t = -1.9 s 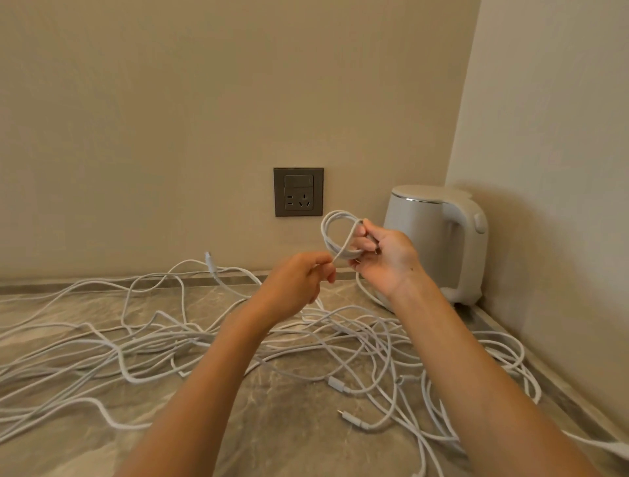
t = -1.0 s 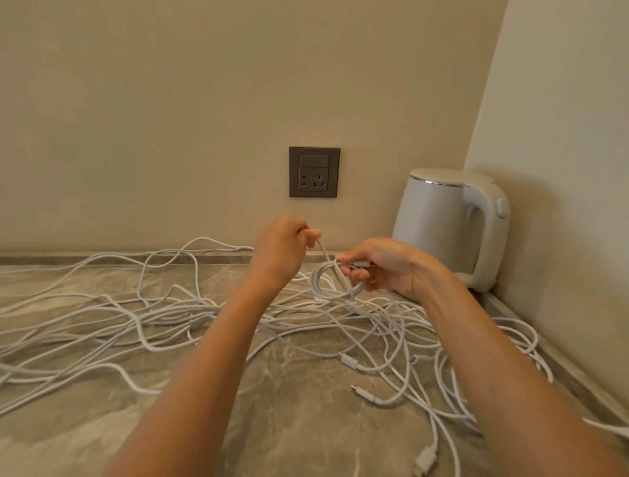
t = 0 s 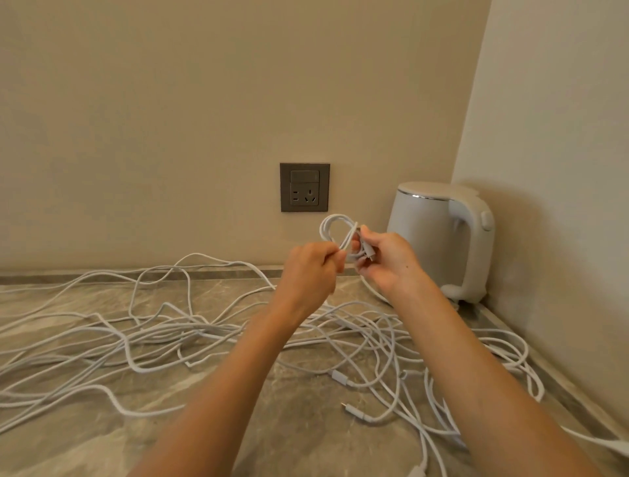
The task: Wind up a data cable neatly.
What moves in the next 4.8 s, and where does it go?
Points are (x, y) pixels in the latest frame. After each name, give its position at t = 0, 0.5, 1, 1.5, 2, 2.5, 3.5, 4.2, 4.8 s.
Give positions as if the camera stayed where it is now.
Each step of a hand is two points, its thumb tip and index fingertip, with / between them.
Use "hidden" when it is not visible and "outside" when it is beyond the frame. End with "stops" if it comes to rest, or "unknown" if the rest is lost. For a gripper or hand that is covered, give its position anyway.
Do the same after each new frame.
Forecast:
white data cable: (341, 237) (339, 234) (347, 247) (344, 256) (345, 252) (349, 256) (340, 249) (349, 250) (349, 256)
left hand: (338, 250)/(338, 273) (327, 255)/(323, 272) (332, 257)/(331, 242) (345, 270)/(345, 272) (346, 244)/(336, 262) (341, 256)/(342, 267) (334, 250)/(322, 242) (336, 256)/(345, 241) (337, 252)/(344, 249)
right hand: (355, 231)/(350, 231) (352, 230)/(348, 229) (350, 249)/(340, 247) (335, 268)/(331, 259) (333, 264)/(333, 259) (332, 263)/(340, 260) (356, 221)/(330, 249) (363, 218)/(334, 252) (346, 231)/(338, 269)

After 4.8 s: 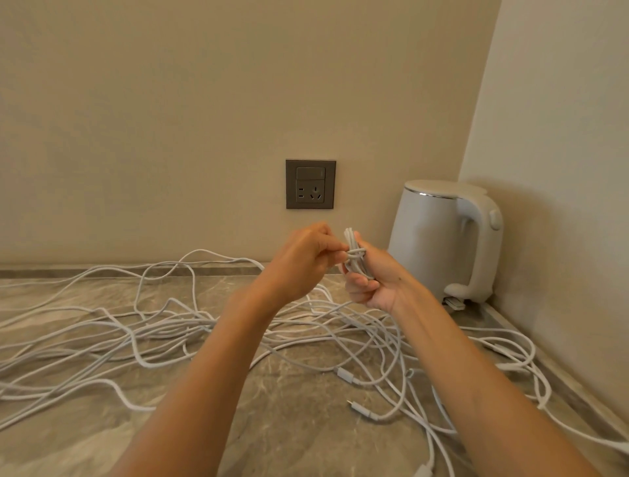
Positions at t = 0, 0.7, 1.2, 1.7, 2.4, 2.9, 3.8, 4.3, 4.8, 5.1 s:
white data cable: (356, 254) (358, 257) (354, 257) (364, 262) (353, 258) (351, 257) (358, 261) (365, 263) (354, 272) (350, 268)
left hand: (344, 249)/(351, 246) (351, 244)/(356, 259) (339, 261)/(348, 252) (352, 251)/(360, 252) (352, 249)/(345, 275) (339, 252)/(336, 277) (344, 240)/(339, 246) (356, 257)/(353, 264) (340, 257)/(343, 262) (337, 260)/(344, 257)
right hand: (353, 229)/(345, 267) (357, 242)/(347, 256) (368, 233)/(346, 251) (356, 265)/(354, 263) (362, 221)/(345, 247) (360, 226)/(346, 250) (332, 250)/(340, 264) (344, 258)/(360, 265) (342, 263)/(338, 266) (346, 263)/(339, 260)

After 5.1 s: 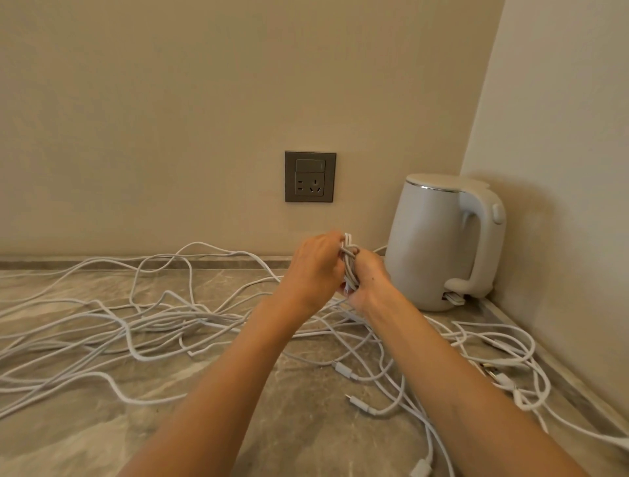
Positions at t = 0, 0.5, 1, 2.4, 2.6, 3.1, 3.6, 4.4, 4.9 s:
white data cable: (350, 262) (348, 259) (359, 257) (359, 251) (349, 257) (311, 243) (317, 245) (284, 255) (225, 264)
left hand: (337, 253)/(344, 250) (336, 248)/(341, 254) (352, 239)/(352, 243) (350, 221)/(355, 242) (355, 236)/(345, 251) (301, 226)/(311, 230) (309, 229)/(321, 235) (285, 243)/(287, 243) (223, 253)/(228, 245)
right hand: (345, 257)/(338, 253) (349, 255)/(336, 250) (348, 245)/(346, 248) (374, 215)/(347, 238) (366, 216)/(345, 242) (327, 240)/(319, 263) (318, 261)/(311, 255) (291, 271)/(292, 256) (235, 283)/(238, 268)

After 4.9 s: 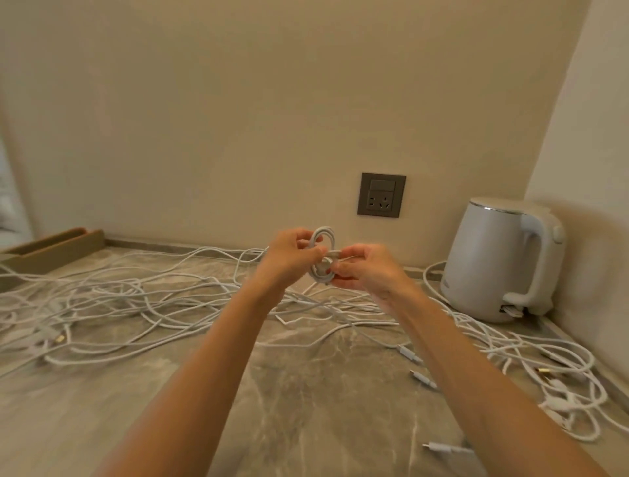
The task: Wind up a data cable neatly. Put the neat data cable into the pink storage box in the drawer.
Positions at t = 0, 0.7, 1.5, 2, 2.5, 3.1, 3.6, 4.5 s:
white data cable: (322, 255) outside outside outside outside outside outside hidden
left hand: (324, 246)/(326, 240) outside outside outside outside outside outside outside
right hand: (329, 269)/(330, 259) outside outside outside outside outside outside outside

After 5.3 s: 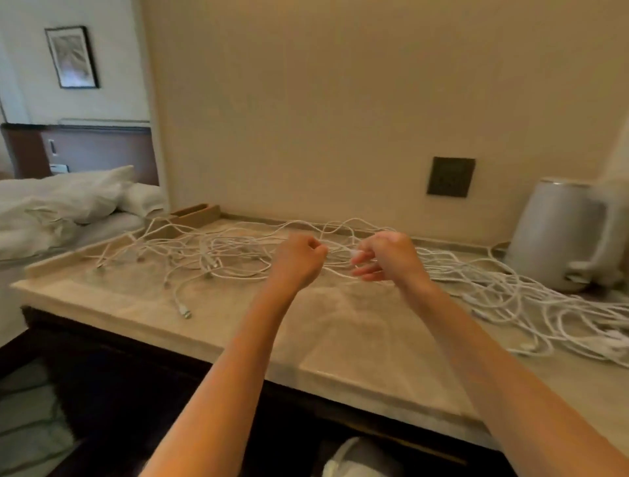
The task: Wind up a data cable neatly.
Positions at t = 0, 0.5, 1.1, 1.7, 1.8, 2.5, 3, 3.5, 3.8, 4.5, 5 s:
white data cable: hidden hidden (491, 229) (470, 195) (463, 198) (495, 239) (478, 225) (481, 207) (488, 229) (500, 215) (490, 221)
left hand: (327, 244)/(331, 254) (495, 276)/(501, 285) (466, 232)/(467, 227) (441, 183)/(449, 199) (436, 184)/(444, 199) (485, 246)/(478, 261) (470, 202)/(464, 212) (459, 205)/(463, 218) (469, 236)/(476, 250) (487, 234)/(481, 247) (482, 212)/(475, 218)
right hand: (366, 247)/(359, 250) (536, 278)/(542, 287) (507, 235)/(499, 241) (491, 193)/(485, 220) (478, 195)/(474, 224) (536, 183)/(508, 198) (489, 193)/(470, 233) (493, 184)/(491, 210) (528, 191)/(515, 200) (525, 181)/(485, 215) (503, 185)/(475, 226)

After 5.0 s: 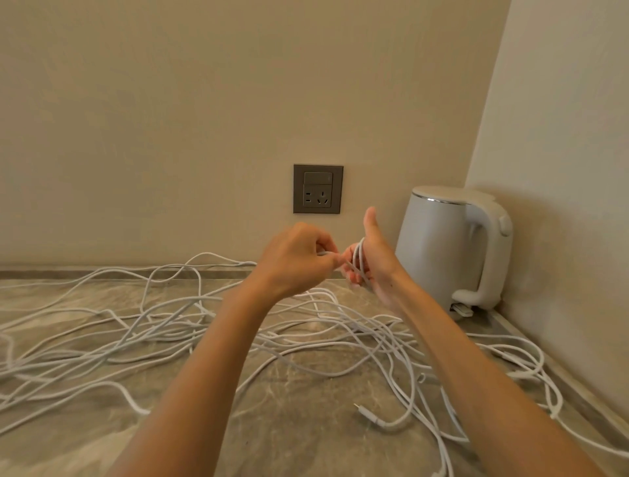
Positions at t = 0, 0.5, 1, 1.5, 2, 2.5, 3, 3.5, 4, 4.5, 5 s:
white data cable: (359, 261) (350, 249) (374, 258) (381, 255) (352, 266) (364, 267) (379, 254) (363, 261) (350, 269) (352, 276) (344, 251)
left hand: (346, 251)/(340, 258) (336, 231)/(334, 253) (366, 289)/(358, 309) (373, 276)/(365, 300) (342, 227)/(319, 257) (338, 282)/(346, 296) (366, 290)/(351, 308) (356, 249)/(343, 253) (348, 233)/(345, 249) (351, 228)/(341, 262) (327, 218)/(328, 240)

